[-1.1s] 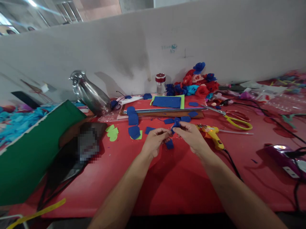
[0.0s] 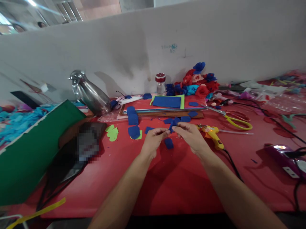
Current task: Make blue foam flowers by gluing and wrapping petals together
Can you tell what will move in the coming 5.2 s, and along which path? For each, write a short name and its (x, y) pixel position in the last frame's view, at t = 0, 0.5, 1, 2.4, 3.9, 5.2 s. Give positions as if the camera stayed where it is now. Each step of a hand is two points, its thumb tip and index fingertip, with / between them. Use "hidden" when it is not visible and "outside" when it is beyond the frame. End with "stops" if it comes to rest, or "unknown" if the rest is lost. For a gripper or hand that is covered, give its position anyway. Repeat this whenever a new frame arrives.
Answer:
rolled blue foam flower bud on a stem: (172, 127) (172, 127) (171, 128) (163, 126) (164, 123) (166, 127)
left hand: (173, 131)/(171, 132) (173, 132)/(169, 135) (175, 133)/(168, 135) (169, 132)/(161, 132) (169, 130)/(165, 132) (171, 133)/(165, 133)
right hand: (173, 128)/(175, 132) (173, 128)/(176, 132) (173, 129)/(174, 132) (166, 137)/(162, 138) (166, 136)/(161, 139) (166, 136)/(164, 140)

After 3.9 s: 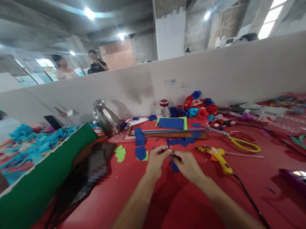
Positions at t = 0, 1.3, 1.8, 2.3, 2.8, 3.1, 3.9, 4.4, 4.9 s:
rolled blue foam flower bud on a stem: (169, 144) (171, 148) (169, 149) (168, 149) (168, 147) (168, 146) (156, 137) (162, 144) (164, 144)
blue foam petal: (175, 167) (175, 167) (175, 167) (175, 167) (175, 167) (175, 167) (175, 166) (175, 154) (178, 155)
left hand: (173, 151)/(170, 153) (175, 154)/(170, 154) (175, 154)/(167, 154) (175, 154)/(167, 155) (174, 154)/(169, 155) (173, 152)/(169, 153) (160, 142)/(157, 146) (171, 152)/(169, 149) (174, 155)/(171, 153)
right hand: (171, 157)/(168, 160) (172, 157)/(170, 162) (172, 157)/(169, 161) (173, 157)/(170, 161) (173, 157)/(171, 162) (173, 157)/(169, 160) (177, 162)/(176, 162) (174, 152)/(174, 149) (175, 149)/(175, 151)

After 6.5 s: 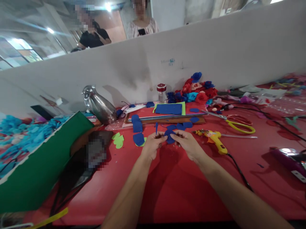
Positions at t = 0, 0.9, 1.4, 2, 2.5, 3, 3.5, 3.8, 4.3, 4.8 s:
rolled blue foam flower bud on a stem: (157, 128) (160, 128) (168, 139) (159, 133) (153, 128) (150, 128) (148, 128) (149, 127) (142, 126) (114, 136)
blue foam petal: (169, 134) (174, 133) (172, 132) (172, 134) (166, 140) (164, 140) (163, 138) (163, 138) (156, 135) (156, 135)
left hand: (170, 137)/(166, 136) (164, 135)/(165, 132) (171, 142)/(173, 142) unknown
right hand: (169, 135)/(171, 137) (176, 129)/(177, 134) (175, 130)/(174, 136) (175, 129)/(176, 136) (166, 141)/(169, 145) (166, 141)/(170, 147) (168, 139)/(170, 145) (192, 131)/(196, 138) (174, 152)/(175, 158) (157, 147)/(154, 142)

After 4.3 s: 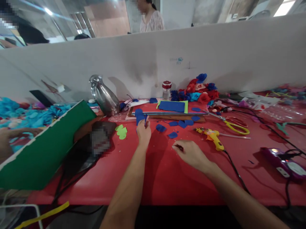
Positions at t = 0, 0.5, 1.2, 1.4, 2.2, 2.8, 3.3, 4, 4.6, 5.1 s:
rolled blue foam flower bud on a stem: (146, 120) (118, 127) (123, 125) (121, 125) (127, 121) (128, 120) (132, 119) (129, 119) (142, 119) (157, 125)
blue foam petal: (153, 101) (153, 101) (153, 101) (152, 102) (158, 106) (164, 126) (162, 128) stops
left hand: (148, 123)/(149, 119) (126, 125)/(126, 123) (128, 122)/(130, 121) (127, 122)/(128, 121) (131, 120)/(133, 119) (132, 119)/(134, 117) (135, 119)/(137, 116) (134, 119)/(136, 116) (147, 121)/(148, 118) (157, 133)/(159, 129)
right hand: (175, 146)/(176, 151) (158, 141)/(156, 136) (153, 102)/(153, 102) (151, 105)/(153, 103) (159, 110)/(156, 109) (166, 126)/(163, 124) (165, 125)/(163, 125) (164, 125)/(163, 124) (164, 126)/(164, 127) (166, 134)/(166, 133)

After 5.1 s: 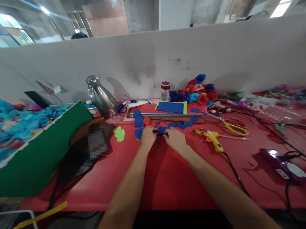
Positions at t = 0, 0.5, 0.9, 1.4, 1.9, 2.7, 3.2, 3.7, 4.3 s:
yellow hot glue gun: (212, 137) (212, 137) (212, 137) (212, 137) (212, 137) (212, 137) (212, 137) (215, 135) (207, 155)
rolled blue foam flower bud on a stem: (155, 127) (150, 122) (149, 122) (153, 123) (149, 122) (153, 124) (156, 126) (165, 133) (170, 134)
blue foam petal: (161, 130) (164, 131) (163, 129) (164, 130) (163, 131) (160, 126) (170, 138) (176, 150) (175, 150)
left hand: (156, 134)/(158, 131) (154, 131)/(156, 127) (163, 127)/(160, 128) (166, 127)/(163, 129) (160, 126)/(158, 129) (159, 123)/(156, 125) (171, 135)/(166, 133) (176, 145)/(173, 144) (174, 146)/(173, 146)
right hand: (165, 136)/(165, 135) (165, 127)/(164, 129) (167, 126)/(166, 129) (167, 131)/(168, 133) (167, 131)/(168, 130) (165, 128)/(164, 129) (187, 136)/(186, 137) (211, 138)/(211, 137) (202, 163)/(206, 169)

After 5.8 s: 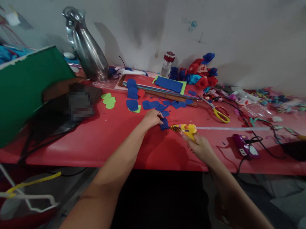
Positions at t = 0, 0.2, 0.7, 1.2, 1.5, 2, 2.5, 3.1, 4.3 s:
yellow hot glue gun: (188, 130) (192, 130) (183, 130) (181, 130) (186, 132) (191, 129) (200, 116) (197, 120) (197, 120)
rolled blue foam flower bud on a stem: hidden hidden hidden hidden hidden hidden hidden (157, 103) (172, 102)
blue foam petal: (164, 124) (164, 125) (164, 123) (164, 124) (164, 124) (164, 124) (164, 120) (164, 116) (176, 101)
left hand: (162, 125)/(163, 121) (162, 124)/(163, 121) (161, 125)/(163, 121) (162, 124)/(163, 121) (162, 124)/(163, 121) (162, 124)/(163, 121) (162, 119)/(162, 117) (160, 114)/(161, 112) (171, 105)/(169, 114)
right hand: (184, 135)/(187, 141) (187, 135)/(189, 140) (179, 136)/(181, 141) (177, 136)/(179, 138) (181, 138)/(184, 143) (185, 135)/(187, 141) (194, 116)/(196, 125) (164, 110)/(161, 112) (180, 96)/(178, 98)

